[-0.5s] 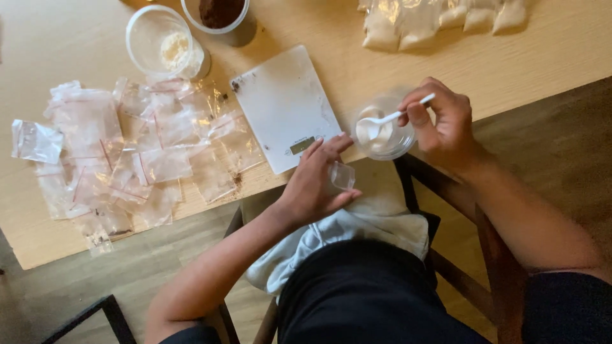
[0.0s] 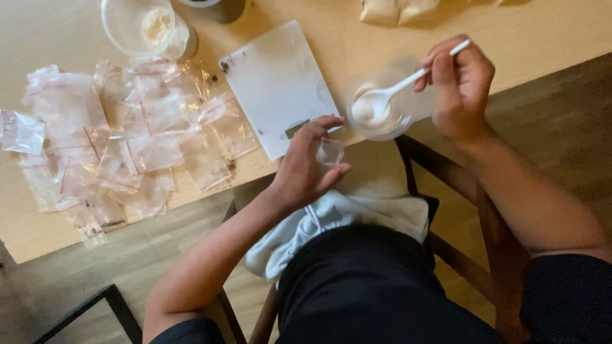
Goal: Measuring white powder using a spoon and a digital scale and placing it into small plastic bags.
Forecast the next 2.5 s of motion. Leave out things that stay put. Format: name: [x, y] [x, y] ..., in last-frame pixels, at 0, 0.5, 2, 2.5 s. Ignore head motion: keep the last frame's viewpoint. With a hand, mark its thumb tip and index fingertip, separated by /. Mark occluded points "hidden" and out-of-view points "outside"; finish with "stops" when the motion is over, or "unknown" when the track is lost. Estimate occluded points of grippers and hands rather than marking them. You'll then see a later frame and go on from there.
white plastic spoon: [406, 83] [419, 73] [394, 130] [420, 111]
left hand: [348, 163]/[331, 135] [349, 166]/[331, 136] [358, 174]/[339, 136] [343, 166]/[326, 136]
right hand: [441, 49]/[429, 64] [459, 35]/[447, 49] [432, 116]/[418, 118] [475, 92]/[459, 99]

